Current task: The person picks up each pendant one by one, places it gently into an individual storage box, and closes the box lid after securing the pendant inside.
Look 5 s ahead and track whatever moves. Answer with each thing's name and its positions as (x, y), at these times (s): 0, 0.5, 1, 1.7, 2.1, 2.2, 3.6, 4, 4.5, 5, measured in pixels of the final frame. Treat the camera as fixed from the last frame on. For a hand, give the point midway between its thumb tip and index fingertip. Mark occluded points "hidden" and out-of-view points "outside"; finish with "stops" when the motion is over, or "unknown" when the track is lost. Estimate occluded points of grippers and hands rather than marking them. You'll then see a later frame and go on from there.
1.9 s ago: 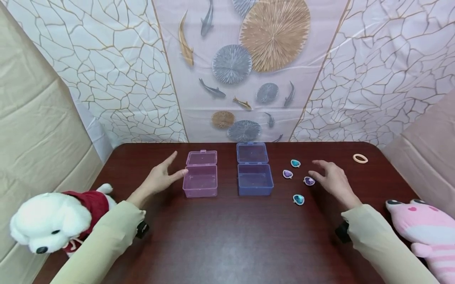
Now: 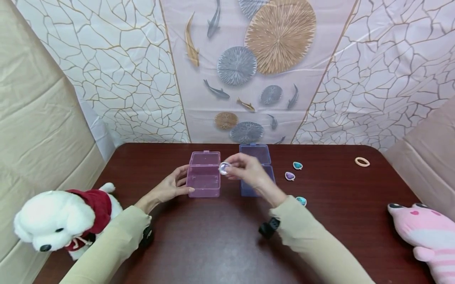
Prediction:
purple heart pendant: (224, 168) (196, 177) (194, 185) (195, 192) stops
purple heart pendant: (289, 176) (289, 176) (289, 176) (289, 176) (289, 176) (289, 176) (289, 176) (290, 177) (293, 174) (257, 156)
right hand: (232, 166) (203, 174) (202, 181) (202, 187) (201, 182) (204, 176) (293, 172) (293, 175) (297, 170) (262, 153)

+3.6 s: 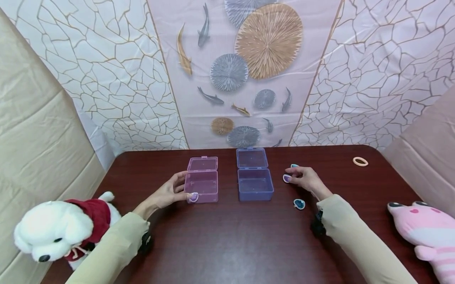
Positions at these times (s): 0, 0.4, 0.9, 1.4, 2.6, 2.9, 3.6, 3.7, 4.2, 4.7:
purple heart pendant: (287, 178) (288, 179) (290, 176) (252, 159) (195, 180) (193, 183) stops
right hand: (290, 174) (291, 177) (294, 172) (258, 156) (201, 177) stops

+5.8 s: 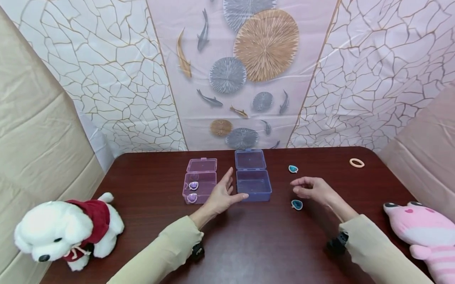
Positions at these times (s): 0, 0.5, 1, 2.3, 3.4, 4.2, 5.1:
teal heart pendant: (296, 204) (296, 203) (296, 203) (245, 186) (245, 196) stops
right hand: (295, 186) (299, 200) (299, 202) (251, 183) (250, 188) (296, 163) (294, 169)

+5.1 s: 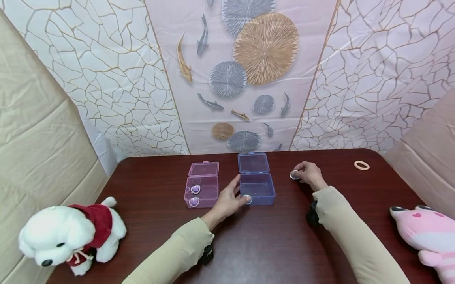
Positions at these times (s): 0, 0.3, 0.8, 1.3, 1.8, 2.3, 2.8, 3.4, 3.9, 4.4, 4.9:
teal heart pendant: (294, 174) (286, 172) (258, 177) (246, 186) (244, 189) (246, 187) (246, 187) (246, 187) (251, 184) stops
left hand: (249, 185) (249, 185) (249, 185) (249, 185) (249, 185) (249, 185) (250, 186) (249, 185) (252, 182) (240, 174) (196, 188)
right hand: (297, 172) (290, 168) (264, 174) (252, 183) (251, 185) (253, 184) (275, 161) (276, 173) (281, 179) (281, 167) (228, 162)

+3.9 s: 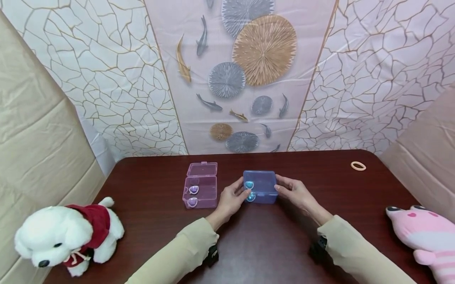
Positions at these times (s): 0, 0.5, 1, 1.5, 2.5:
left hand: (251, 182) (238, 174) (194, 188) (197, 189) unknown
right hand: (279, 179) (279, 168) (226, 162) (222, 163) unknown

